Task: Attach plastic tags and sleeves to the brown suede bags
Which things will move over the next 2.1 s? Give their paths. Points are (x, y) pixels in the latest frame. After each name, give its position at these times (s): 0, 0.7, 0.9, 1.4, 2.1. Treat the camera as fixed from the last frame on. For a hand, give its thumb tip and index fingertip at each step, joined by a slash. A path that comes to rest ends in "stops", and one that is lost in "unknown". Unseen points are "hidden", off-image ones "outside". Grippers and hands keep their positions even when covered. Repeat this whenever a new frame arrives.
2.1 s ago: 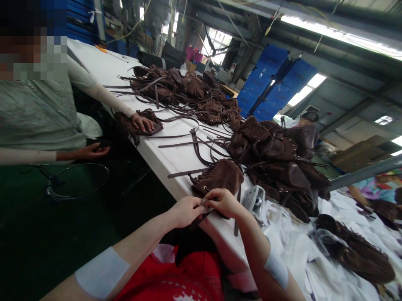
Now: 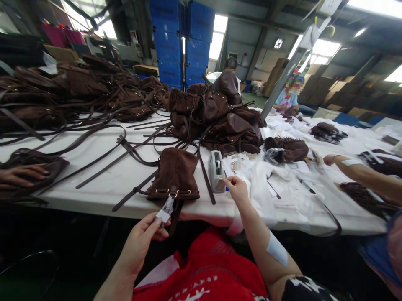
right hand: (224, 180)/(224, 183) (185, 214)/(189, 219) (170, 220)/(177, 224) (168, 225)/(170, 224) (168, 222)/(172, 223)

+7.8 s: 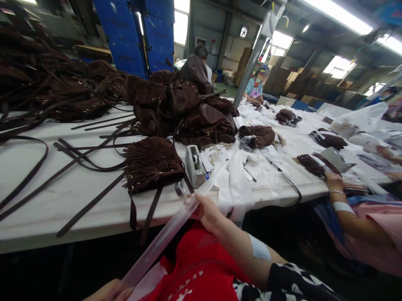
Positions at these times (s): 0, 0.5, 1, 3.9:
long clear plastic sleeve: (162, 240) (140, 269) outside hidden
right hand: (194, 193)/(188, 196) (210, 179)/(206, 180) (120, 268)/(120, 281) (53, 274)/(63, 280)

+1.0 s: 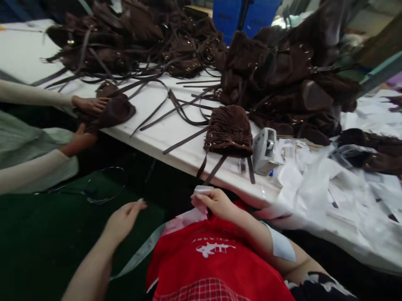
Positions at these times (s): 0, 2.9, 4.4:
long clear plastic sleeve: (160, 232) hidden (148, 228)
right hand: (198, 195)/(193, 203) (174, 174)/(173, 181) (207, 182)/(204, 182)

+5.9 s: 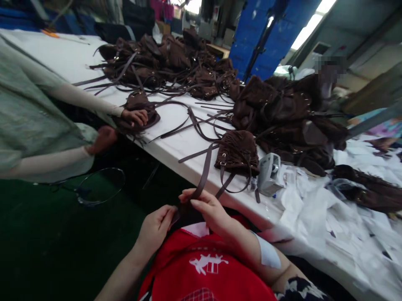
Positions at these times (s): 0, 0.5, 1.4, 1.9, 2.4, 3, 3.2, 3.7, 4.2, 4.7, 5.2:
brown suede fringed bag: (237, 152) (247, 151) (245, 152) (243, 151) (240, 149) (241, 149) (242, 149) (242, 154) (241, 155) (242, 151) (244, 150)
long clear plastic sleeve: (174, 217) (169, 219) (158, 232) (168, 223) (176, 216) (198, 196) (198, 191) (207, 204) (200, 206) (188, 210) (186, 205)
left hand: (176, 209)/(179, 216) (172, 210)/(170, 220) (161, 217)/(159, 227) (169, 212)/(168, 219) (176, 208)/(177, 214) (198, 190)/(198, 198) (202, 185)/(203, 194) (194, 217)/(197, 231) (195, 219)/(192, 226) (184, 224)/(183, 241) (164, 235)/(164, 251)
right hand: (193, 198)/(184, 191) (200, 178)/(184, 178) (197, 182)/(185, 193) (192, 186)/(184, 196) (201, 180)/(192, 187) (203, 182)/(198, 188) (194, 207)/(189, 197) (215, 182)/(201, 194) (213, 185)/(195, 199) (188, 197)/(175, 221) (195, 190)/(182, 192)

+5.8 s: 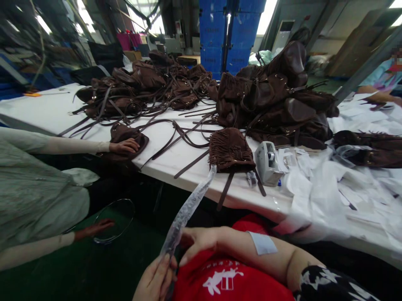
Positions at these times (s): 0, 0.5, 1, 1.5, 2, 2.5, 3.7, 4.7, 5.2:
brown suede fringed bag: (231, 150) (226, 152) (225, 152) (220, 156) (222, 154) (222, 154) (225, 153) (226, 150) (227, 149)
long clear plastic sleeve: (180, 222) (162, 252) (170, 233) (177, 236) (177, 223) (187, 221) (199, 210) stops
left hand: (171, 255)/(177, 267) (140, 231)/(145, 229) (136, 220)/(137, 221) (202, 252)/(207, 251) (198, 252)/(199, 247) (202, 239)/(197, 252) (200, 220)/(201, 232) (199, 226)/(200, 240) (193, 233)/(194, 243)
right hand: (181, 265)/(170, 249) (190, 281)/(179, 275) unknown

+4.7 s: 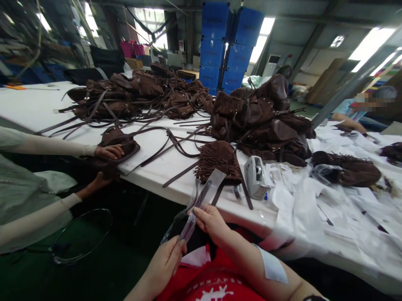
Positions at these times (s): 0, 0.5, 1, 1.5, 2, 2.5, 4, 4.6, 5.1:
long clear plastic sleeve: (192, 222) (189, 223) (190, 222) (193, 228) (189, 214) (189, 228) (175, 224) (189, 222) (187, 226)
left hand: (185, 241)/(184, 257) (178, 249)/(178, 261) (183, 239)/(185, 253) (184, 241)/(189, 248) (186, 226)/(189, 235) (192, 232)/(192, 245) (187, 225)/(186, 241) (198, 225)/(194, 213) (195, 227)/(196, 220)
right hand: (195, 207)/(189, 216) (194, 207)/(188, 216) (185, 223)/(186, 231) (197, 210)/(192, 221) (208, 205)/(209, 191) (199, 210)/(200, 221) (191, 231)/(184, 219) (192, 221)/(194, 230) (189, 228)/(194, 242)

